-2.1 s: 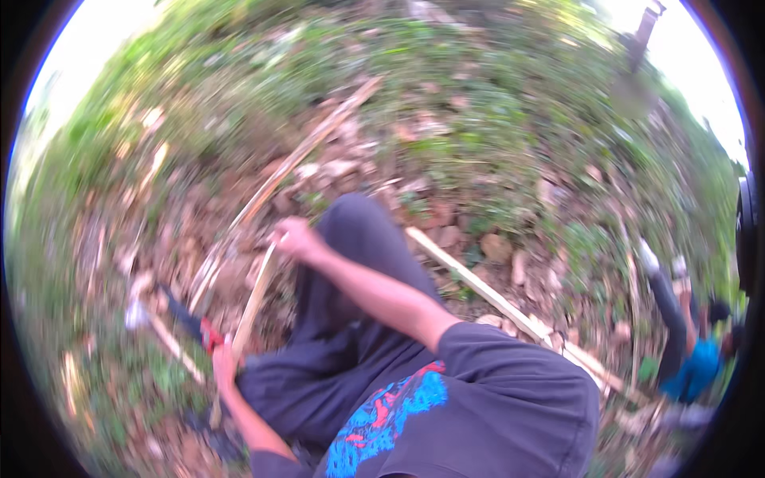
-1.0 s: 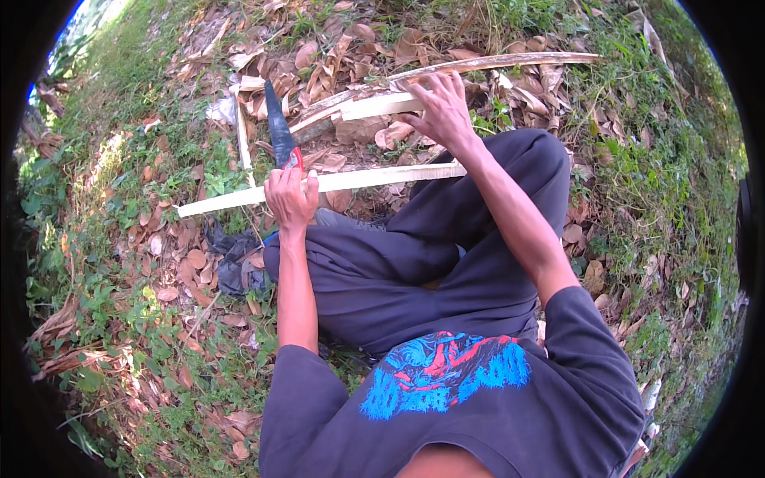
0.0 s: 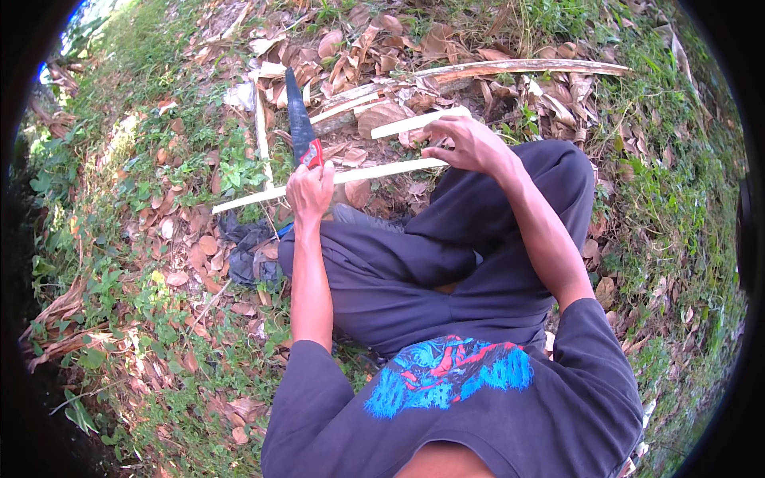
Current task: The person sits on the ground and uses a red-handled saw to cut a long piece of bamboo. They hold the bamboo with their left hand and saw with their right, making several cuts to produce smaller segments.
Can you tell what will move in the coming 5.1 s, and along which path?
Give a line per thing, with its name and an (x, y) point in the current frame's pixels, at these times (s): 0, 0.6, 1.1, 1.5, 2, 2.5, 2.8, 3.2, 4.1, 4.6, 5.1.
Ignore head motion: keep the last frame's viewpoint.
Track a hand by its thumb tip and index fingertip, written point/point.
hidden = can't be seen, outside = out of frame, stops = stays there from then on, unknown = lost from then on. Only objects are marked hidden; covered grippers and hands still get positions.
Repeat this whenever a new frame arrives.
red-handled hand saw: (301, 127) (296, 124) (159, 247) (159, 247) (159, 247) (159, 247) (159, 247) (209, 130) (209, 191) (146, 243) (201, 145)
hook-shaped bamboo frame: (347, 177) (359, 166) (342, 32) outside outside (407, 106) (421, 110) (424, 116) (440, 108) (436, 107) (444, 107)
left hand: (329, 164)/(322, 175) (316, 160)/(316, 182) (261, 84)/(298, 98) (269, 11)/(325, 13) (91, 135)/(106, 86) (297, 121)/(297, 119) (323, 132)/(322, 129) (317, 157)/(301, 163) (326, 160)/(319, 161) (297, 157)/(305, 163) (275, 164)/(285, 167)
right hand: (428, 152)/(429, 131) (442, 112)/(452, 84) (428, 120)/(438, 97) (382, 130)/(393, 96) (502, 51)/(519, 49) (518, 87)/(529, 73) (511, 82)/(513, 67) (507, 88)/(506, 71) (528, 111)/(534, 107) (458, 105)/(461, 92) (462, 109)/(455, 100)

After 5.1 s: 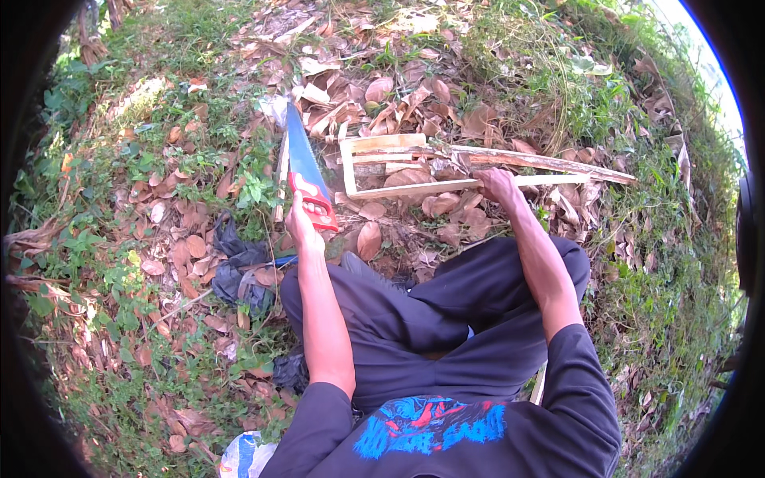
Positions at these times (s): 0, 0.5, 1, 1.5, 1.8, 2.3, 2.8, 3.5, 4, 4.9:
red-handled hand saw: (305, 167) (261, 176) (281, 149) (326, 145) (363, 182) (359, 224) (405, 190) (417, 159) (449, 166) (433, 174)
hook-shaped bamboo frame: (466, 184) (448, 160) (440, 166) (440, 161) (446, 160) (446, 160) (446, 160) (443, 161) (435, 155) (444, 152)
left hand: (297, 191)/(305, 198) (277, 196)/(288, 205) (270, 196)/(285, 205) (318, 186)/(332, 193) (358, 189)/(373, 200) (371, 195)/(386, 204) (427, 204)/(434, 212) (384, 166)/(375, 150) (382, 156)/(371, 155) (396, 145)/(387, 139)
right hand: (481, 189)/(476, 179) (472, 166)/(465, 148) (463, 173)/(458, 154) (460, 166)/(464, 155) (445, 202)/(447, 184) (449, 193)/(453, 189) (424, 235)/(435, 216) (437, 206)/(447, 200) (459, 215)/(470, 210) (438, 221)/(447, 223)

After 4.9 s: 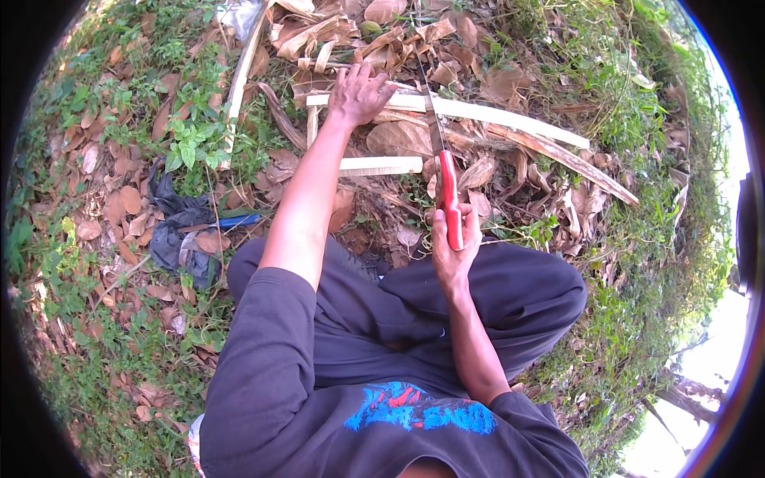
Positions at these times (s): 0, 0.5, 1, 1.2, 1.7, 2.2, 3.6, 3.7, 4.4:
red-handled hand saw: (439, 141) (446, 146) (433, 147) (432, 147) (433, 150) (433, 149) (434, 142) (432, 156) (433, 167)
right hand: (436, 211)/(446, 215) (435, 214)/(440, 220) (424, 222)/(431, 233) (422, 222)/(428, 232) (426, 222)/(425, 226) (424, 223)/(423, 227) (429, 220)/(427, 224) (426, 232)/(424, 237) (422, 248)/(420, 249)

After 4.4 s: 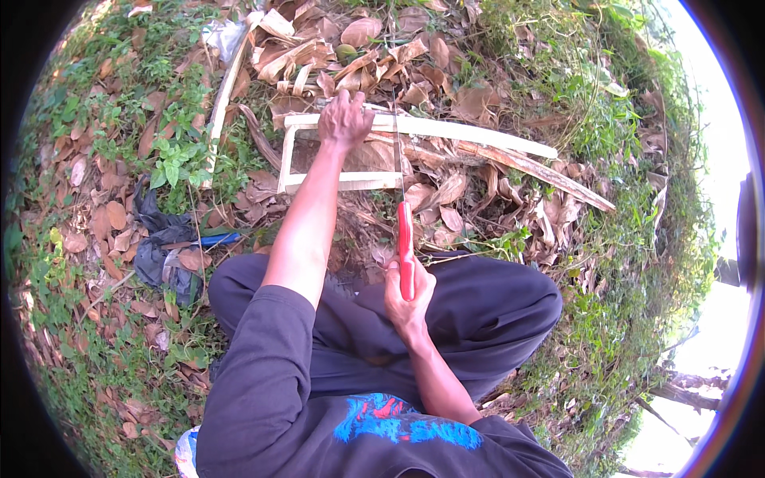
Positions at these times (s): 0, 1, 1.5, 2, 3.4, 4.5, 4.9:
red-handled hand saw: (402, 185) (400, 179) (404, 183) (410, 173) (454, 210) (457, 229) (442, 224)
hook-shaped bamboo frame: (423, 127) (422, 125) (420, 126) (423, 124) (425, 131) (400, 159) (403, 161)
left hand: (367, 109)/(358, 95) (368, 107)/(357, 111) (368, 108)/(355, 111) (369, 106)/(355, 108) (329, 119)/(313, 104) (275, 178)/(264, 173) (287, 175)/(274, 170)
right hand: (393, 263)/(391, 265) (396, 257)/(395, 257) (402, 260)/(399, 260) (411, 254)/(407, 257) (447, 286)/(441, 285) (445, 295)/(437, 292) (431, 287)/(424, 285)

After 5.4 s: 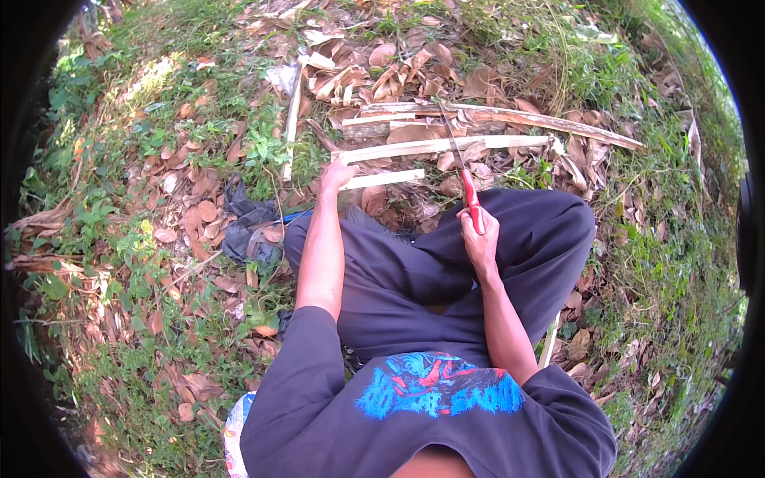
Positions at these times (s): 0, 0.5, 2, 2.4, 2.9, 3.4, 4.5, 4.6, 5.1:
red-handled hand saw: (460, 163) (474, 154) (452, 157) (453, 159) (456, 161) (471, 156) (467, 163) stops
hook-shaped bamboo frame: (440, 145) (442, 136) (440, 116) (438, 119) (434, 117) (445, 119) stops
left hand: (356, 169)/(349, 161) (347, 154)/(341, 149) (376, 153)/(356, 147) (370, 152)/(352, 149) (361, 139)/(337, 125) (361, 142)/(347, 147) (362, 131)/(357, 144) stops
right hand: (465, 214)/(460, 216) (477, 213)/(472, 214) (467, 209)/(463, 211) (467, 208)/(463, 210) (467, 214)/(463, 215) (481, 213)/(476, 214) (477, 212)/(473, 213) stops

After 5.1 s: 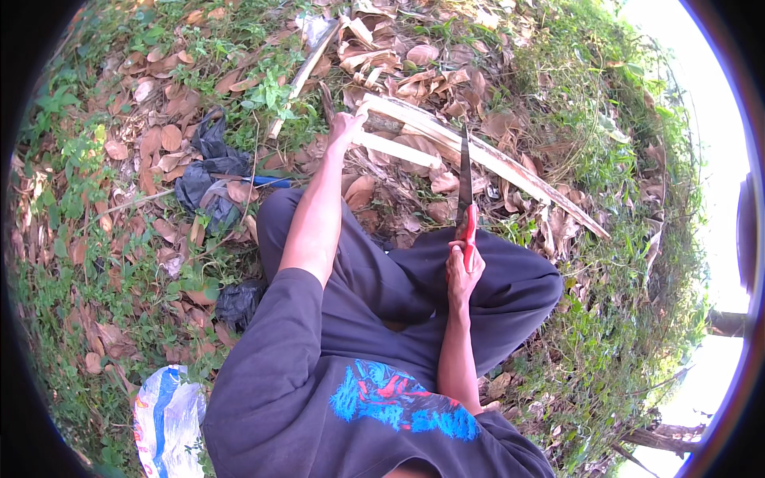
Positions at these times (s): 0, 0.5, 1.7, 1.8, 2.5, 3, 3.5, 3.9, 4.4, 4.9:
red-handled hand saw: (465, 196) (469, 199) (514, 218) (508, 221) (501, 217) (506, 223) (494, 219) (500, 213) (508, 206) (517, 198)
hook-shaped bamboo frame: (459, 143) (465, 146) (462, 153) (466, 149) (452, 141) (442, 182) (416, 186) (390, 202) stops
left hand: (367, 116)/(362, 128) (370, 120)/(357, 116) (402, 135)/(398, 126) (404, 129)/(401, 118) (387, 128)/(386, 113) (367, 166)/(371, 156) (337, 171)/(333, 155) (314, 217)/(270, 196) (315, 173)/(308, 168) (363, 201)/(369, 177)
right hand: (456, 246)/(453, 245) (453, 248)/(449, 248) (498, 277)/(492, 272) (495, 278)/(489, 274) (491, 273)/(486, 268) (495, 271)/(490, 267) (492, 264)/(497, 249) (461, 210)/(457, 196) (441, 192)/(445, 165) (516, 246)/(507, 242)

